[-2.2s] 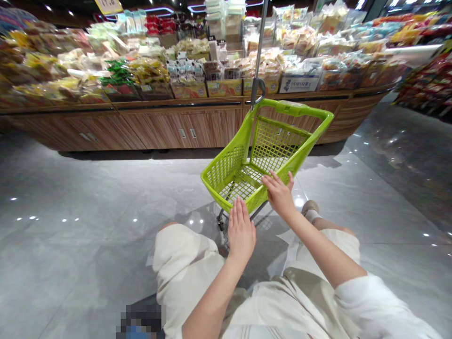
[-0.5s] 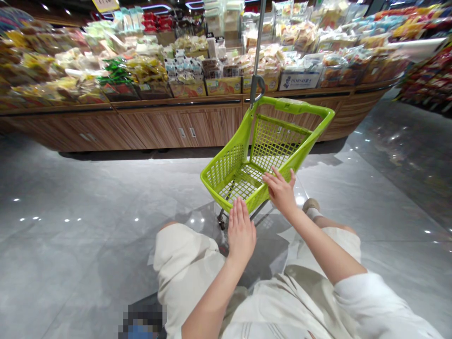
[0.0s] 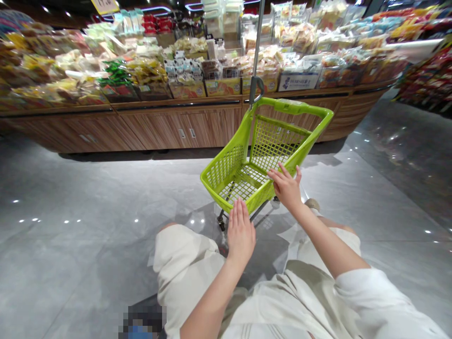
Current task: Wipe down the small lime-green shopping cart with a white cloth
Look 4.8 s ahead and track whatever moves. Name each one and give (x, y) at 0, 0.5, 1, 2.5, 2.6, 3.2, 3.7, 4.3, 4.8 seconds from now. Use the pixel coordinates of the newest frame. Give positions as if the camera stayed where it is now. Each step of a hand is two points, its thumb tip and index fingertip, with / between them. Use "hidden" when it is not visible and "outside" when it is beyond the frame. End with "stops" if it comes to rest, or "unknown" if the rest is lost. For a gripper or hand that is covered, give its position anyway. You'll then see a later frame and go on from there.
right hand: (274, 181)/(265, 174) (272, 182)/(264, 177) (266, 190)/(257, 184) (256, 203)/(244, 196) (257, 203)/(245, 197) (259, 199)/(247, 193) (256, 204)/(244, 198) (253, 207)/(242, 200) (251, 208)/(242, 200)

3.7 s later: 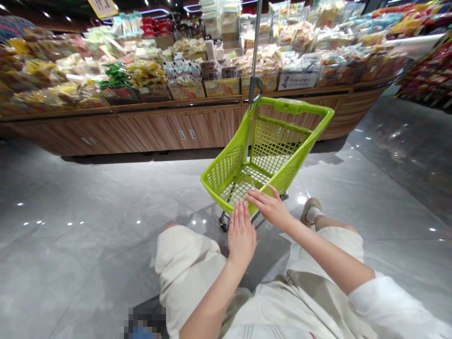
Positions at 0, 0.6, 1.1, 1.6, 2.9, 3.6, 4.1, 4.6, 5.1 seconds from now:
right hand: (256, 205)/(243, 199) (253, 208)/(242, 201) (251, 209)/(241, 201) (260, 201)/(249, 193) (263, 196)/(254, 192) (278, 181)/(269, 175) (276, 184)/(267, 178) (275, 185)/(266, 179) (272, 189)/(263, 183)

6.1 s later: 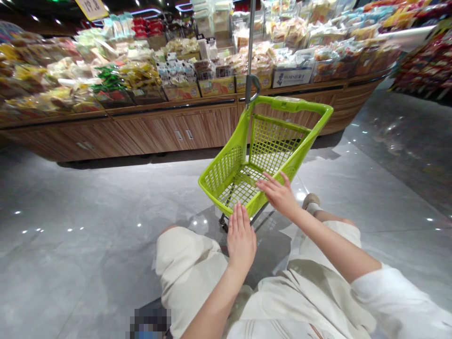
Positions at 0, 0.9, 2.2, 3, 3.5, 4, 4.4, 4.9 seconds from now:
small lime-green shopping cart: (256, 157) (256, 157) (256, 160) (260, 168) (262, 168) stops
small white cloth: hidden hidden hidden hidden hidden hidden (328, 146) (286, 175)
left hand: (251, 228)/(243, 206) (250, 228)/(244, 205) (247, 227)/(243, 206) (262, 215)/(264, 193) (272, 211)/(270, 189) (277, 211)/(275, 189) (275, 212)/(273, 190) (273, 213)/(271, 190)
right hand: (266, 191)/(256, 186) (251, 210)/(241, 202) (275, 180)/(266, 176) (304, 179)/(287, 169) (281, 193)/(266, 184) (299, 179)/(286, 169) (337, 153)/(324, 143) (297, 184)/(280, 178)

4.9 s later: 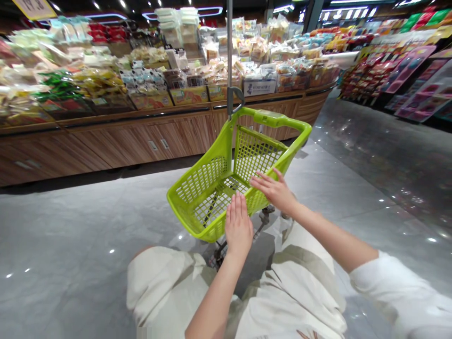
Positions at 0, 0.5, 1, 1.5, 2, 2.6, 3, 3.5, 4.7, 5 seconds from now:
small white cloth: (255, 179) (243, 188) (269, 164) (285, 150) (276, 159) (260, 174) (253, 180) (282, 154) (285, 152) (242, 189)
right hand: (265, 187)/(250, 183) (253, 199)/(240, 190) (273, 180)/(261, 167) (292, 159)/(283, 149) (282, 169)/(269, 162) (266, 183)/(254, 178) (260, 190)/(247, 182) (287, 162)/(278, 154) (290, 157)/(281, 151) (253, 198)/(238, 191)

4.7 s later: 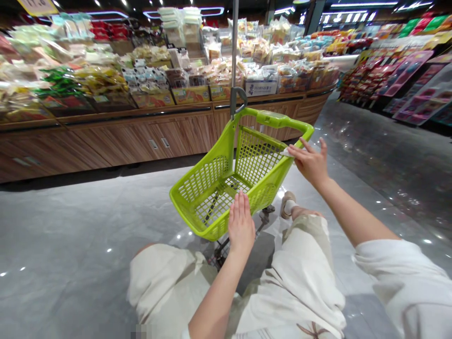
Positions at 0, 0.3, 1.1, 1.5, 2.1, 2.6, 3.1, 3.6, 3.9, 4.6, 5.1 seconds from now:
small white cloth: (288, 152) (246, 188) (284, 155) (249, 184) (291, 144) (287, 148) (285, 155) (278, 166) (290, 150) (278, 163) (286, 155)
right hand: (293, 157)/(284, 151) (257, 196)/(243, 189) (296, 160)/(280, 151) (259, 195)/(244, 188) (297, 143)/(285, 134) (295, 153)/(283, 141) (290, 165)/(279, 156) (280, 177)/(267, 169) (300, 155)/(286, 147) (283, 171)/(272, 163) (293, 161)/(281, 154)

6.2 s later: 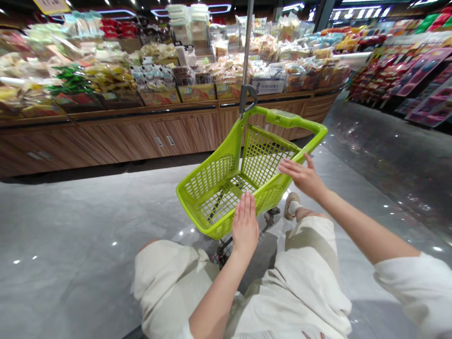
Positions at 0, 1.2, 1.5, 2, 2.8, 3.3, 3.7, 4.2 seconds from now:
small white cloth: (282, 167) (264, 183) (298, 153) (294, 157) (300, 151) (276, 173) (263, 183) (300, 152)
right hand: (293, 172)/(276, 169) (275, 190)/(258, 186) (302, 163)/(290, 155) (302, 164)/(287, 160) (306, 160)/(294, 151) (288, 181)/(271, 175) (271, 196)/(257, 183) (307, 161)/(296, 152)

